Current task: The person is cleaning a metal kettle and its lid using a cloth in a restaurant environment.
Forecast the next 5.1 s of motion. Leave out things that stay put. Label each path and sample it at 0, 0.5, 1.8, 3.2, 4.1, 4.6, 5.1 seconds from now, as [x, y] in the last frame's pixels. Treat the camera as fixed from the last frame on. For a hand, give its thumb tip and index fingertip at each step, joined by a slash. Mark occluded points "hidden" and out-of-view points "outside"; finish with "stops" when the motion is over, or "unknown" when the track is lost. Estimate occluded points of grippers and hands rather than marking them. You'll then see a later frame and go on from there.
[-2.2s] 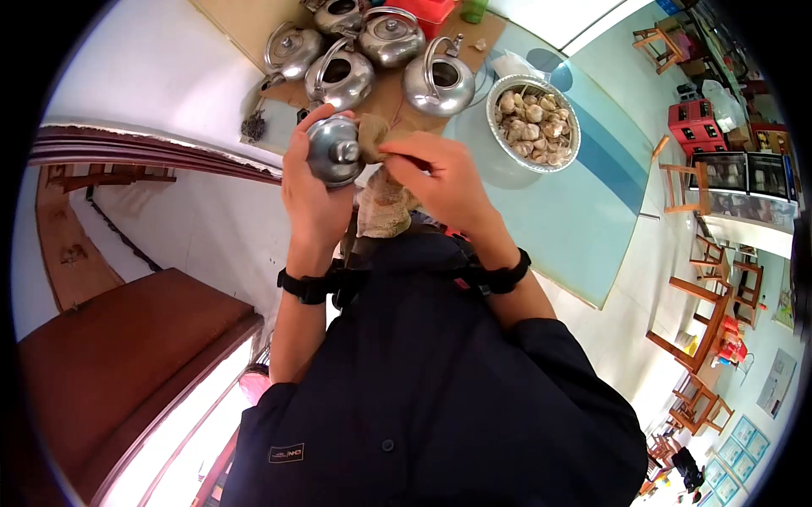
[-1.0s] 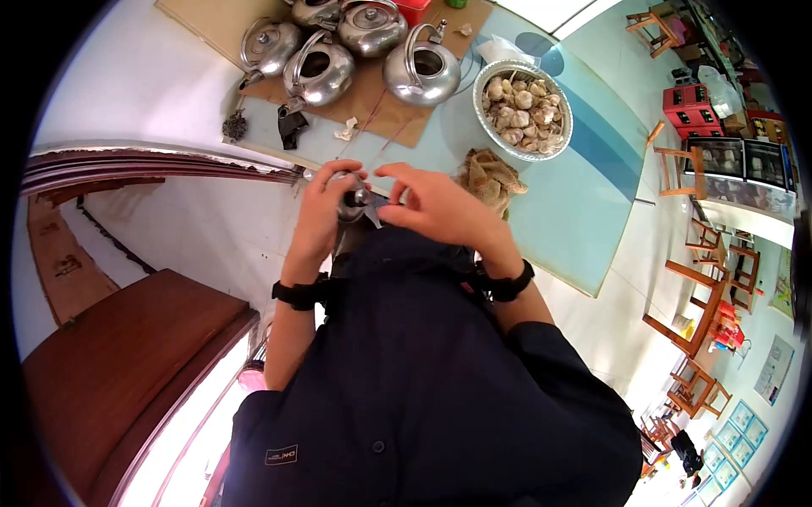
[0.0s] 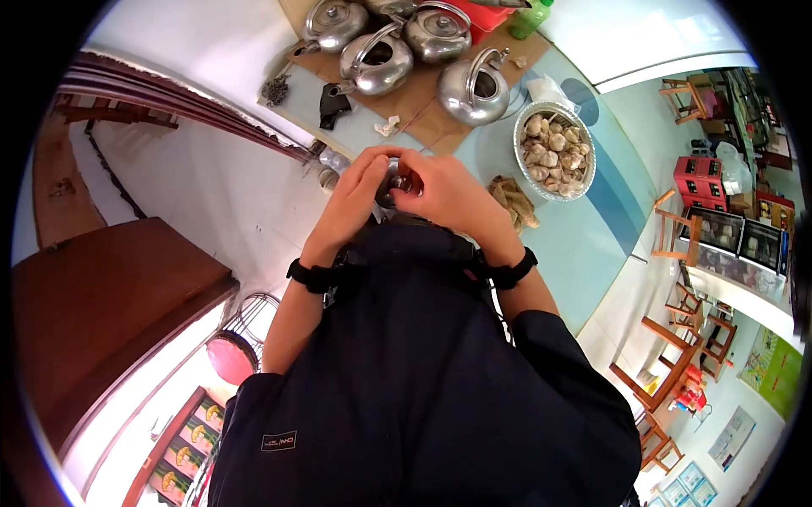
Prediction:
small metal kettle lid: [392, 184] [429, 139] [399, 106] stops
brown cleaning cloth: [513, 202] [513, 202] [513, 202] [513, 202] [557, 252] [605, 290] [624, 301]
steel kettle without lid: [475, 90] [475, 90] [467, 86] [390, 124] [483, 190] [551, 225] [584, 247]
left hand: [384, 156]/[404, 153] [293, 158]/[315, 178] [242, 175]/[260, 187] [398, 110]/[379, 131] [420, 197]/[408, 249] [549, 292]/[515, 316] [587, 316]/[552, 331]
right hand: [399, 192]/[405, 173] [429, 143]/[445, 130] [464, 66]/[482, 54] [447, 274]/[456, 265] [582, 251]/[575, 249] [595, 301]/[599, 296] [617, 317]/[620, 313]

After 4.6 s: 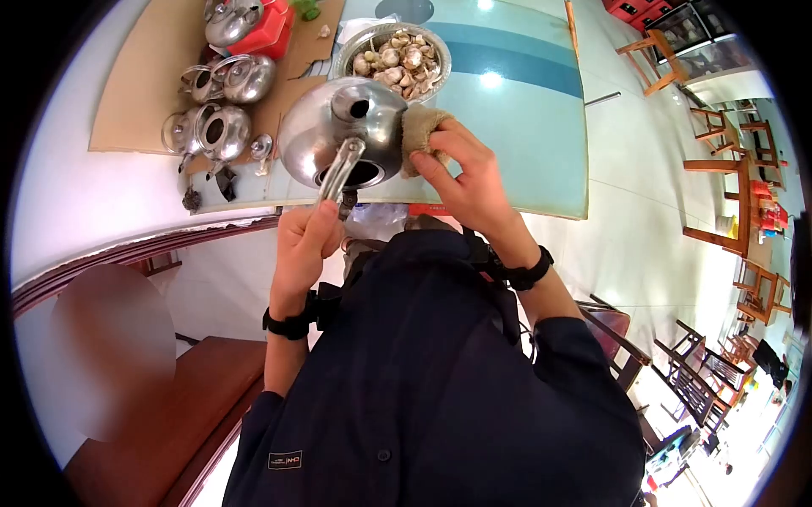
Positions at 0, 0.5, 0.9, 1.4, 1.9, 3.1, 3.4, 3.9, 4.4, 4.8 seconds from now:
brown cleaning cloth: [424, 134] [467, 120] [468, 101] [440, 98] [427, 94] [438, 118] [401, 126] [356, 163] [357, 155] [379, 128]
steel kettle without lid: [344, 133] [401, 119] [405, 116] [378, 123] [364, 126] [369, 118] [343, 121] [302, 147] [307, 148] [317, 150]
left hand: [321, 198]/[318, 244] [372, 184]/[358, 232] [375, 159]/[353, 214] [356, 164]/[336, 222] [323, 172]/[311, 220] [286, 147]/[298, 155] [275, 150]/[283, 142] [217, 150]/[250, 124] [230, 156]/[263, 128] [264, 157]/[288, 132]
right hand: [417, 156]/[424, 147] [466, 148]/[467, 139] [469, 114]/[472, 105] [435, 124]/[442, 109] [443, 93]/[440, 90] [452, 130]/[445, 126] [397, 150]/[403, 139] [338, 209]/[342, 193] [323, 197]/[331, 180] [370, 145]/[369, 140]

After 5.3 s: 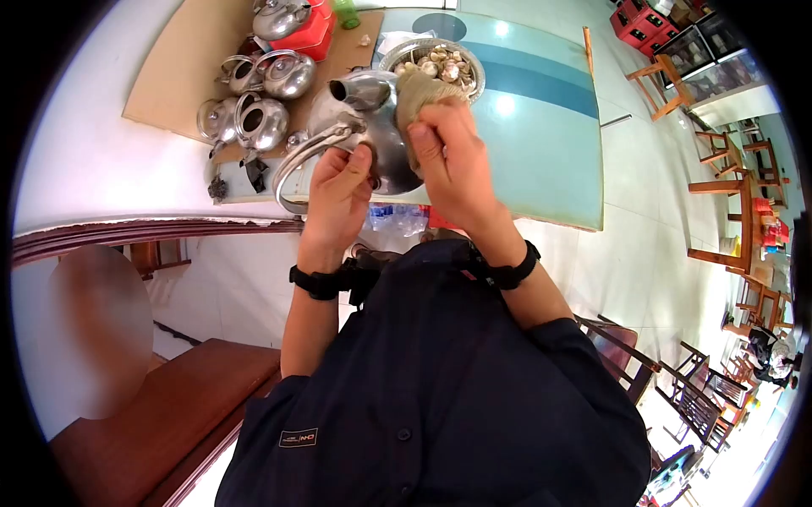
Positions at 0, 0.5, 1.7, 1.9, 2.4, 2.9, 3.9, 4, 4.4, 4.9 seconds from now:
brown cleaning cloth: [424, 101] [412, 102] [416, 123] [439, 110] [441, 108] [405, 130] [402, 129] [396, 129] [399, 129] [412, 136]
steel kettle without lid: [367, 132] [351, 130] [374, 141] [390, 155] [392, 148] [362, 147] [380, 179] [376, 178] [372, 178] [381, 181]
left hand: [358, 142]/[367, 144] [367, 140]/[376, 148] [348, 141]/[361, 130] [342, 151]/[365, 129] [360, 148]/[373, 137] [358, 141]/[359, 154] [363, 134]/[360, 150] [360, 140]/[358, 156] [347, 136]/[349, 156] [347, 149]/[358, 173]
right hand: [412, 128]/[415, 119] [407, 125]/[411, 117] [424, 132]/[424, 131] [449, 99]/[438, 106] [460, 104]/[449, 108] [420, 120]/[410, 125] [415, 134]/[417, 136] [406, 149]/[407, 143] [411, 147]/[413, 147] [426, 170]/[421, 157]

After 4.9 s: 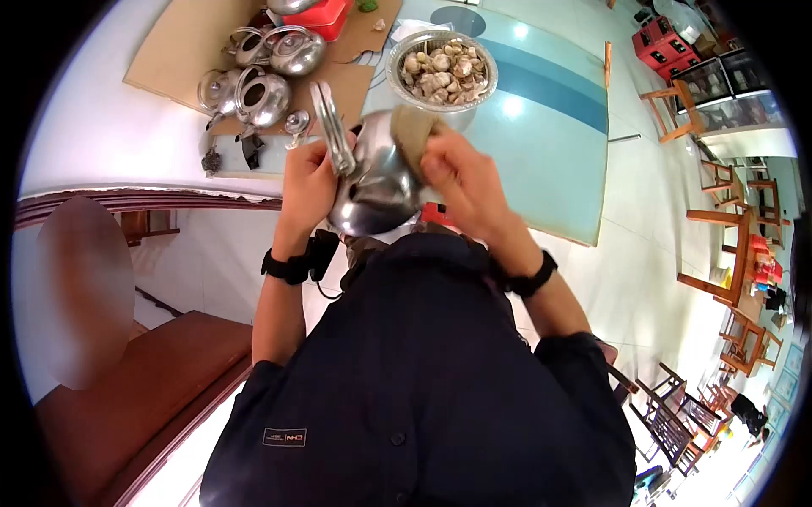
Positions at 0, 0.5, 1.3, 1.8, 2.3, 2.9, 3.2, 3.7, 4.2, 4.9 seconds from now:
brown cleaning cloth: [414, 133] [418, 162] [393, 155] [406, 159] [405, 158] [411, 154] [416, 150] [410, 153] [409, 155] [432, 148]
steel kettle without lid: [377, 175] [389, 211] [379, 211] [379, 208] [387, 209] [386, 205] [387, 198] [394, 202] [388, 199] [393, 188]
left hand: [345, 138]/[354, 165] [359, 141]/[368, 177] [347, 149]/[360, 190] [369, 159]/[368, 189] [357, 147]/[365, 183] [363, 146]/[371, 178] [351, 145]/[365, 164] [362, 145]/[377, 170] [349, 145]/[370, 153] [345, 152]/[371, 150]
right hand: [425, 171]/[422, 157] [428, 196]/[426, 186] [409, 176]/[408, 177] [422, 167]/[416, 167] [432, 161]/[423, 159] [435, 162]/[430, 164] [460, 159]/[443, 158] [440, 139]/[428, 144] [454, 171]/[444, 176] [443, 157]/[439, 159]

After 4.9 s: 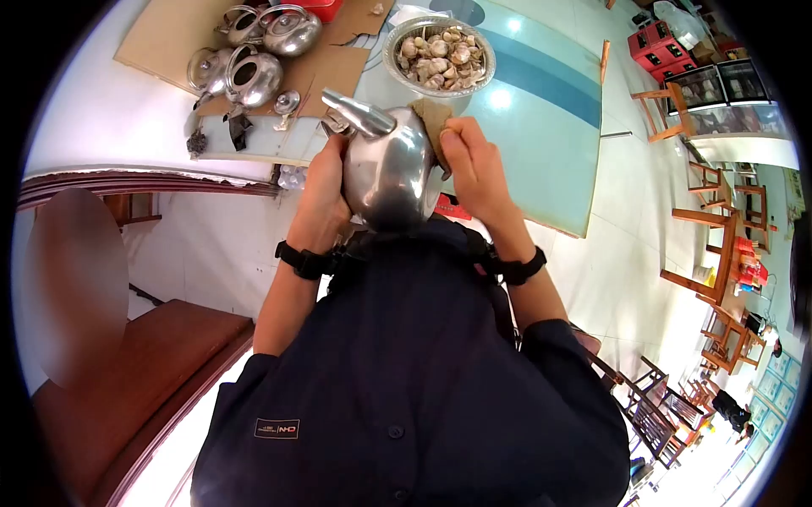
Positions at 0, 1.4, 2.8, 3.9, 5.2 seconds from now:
brown cleaning cloth: [434, 127] [381, 90] [354, 107] [367, 85] [405, 64]
steel kettle without lid: [388, 167] [342, 111] [322, 132] [288, 97] [334, 103]
left hand: [340, 129]/[367, 128] [313, 112]/[347, 98] [280, 146]/[297, 121] [268, 113]/[296, 88] [267, 104]/[306, 69]
right hand: [445, 137]/[440, 139] [362, 137]/[365, 127] [353, 121]/[354, 107] [346, 119]/[352, 111] [419, 60]/[417, 55]

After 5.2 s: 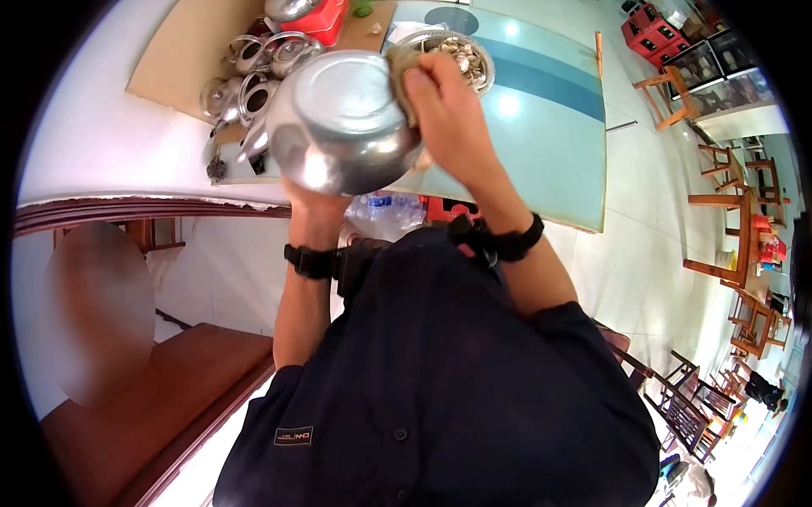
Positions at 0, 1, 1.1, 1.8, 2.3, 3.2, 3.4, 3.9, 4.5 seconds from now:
brown cleaning cloth: [403, 79] [461, 116] [463, 118] [453, 105] [467, 100] [504, 139] [493, 139] [470, 134] [464, 134]
steel kettle without lid: [344, 122] [367, 95] [369, 101] [358, 110] [333, 82] [386, 125] [374, 125] [415, 136] [412, 150]
left hand: [282, 126]/[315, 92] [302, 103]/[342, 80] [306, 108]/[340, 85] [298, 107]/[327, 84] [346, 100]/[336, 74] [401, 132]/[393, 122] [396, 147]/[386, 130] [430, 169]/[420, 147] [414, 130]/[410, 130]
right hand: [415, 73]/[414, 69] [488, 99]/[475, 97] [486, 101]/[474, 101] [481, 87]/[467, 85] [522, 73]/[501, 65] [572, 136]/[557, 128] [553, 132]/[539, 128] [481, 129]/[476, 132] [483, 126]/[473, 125]

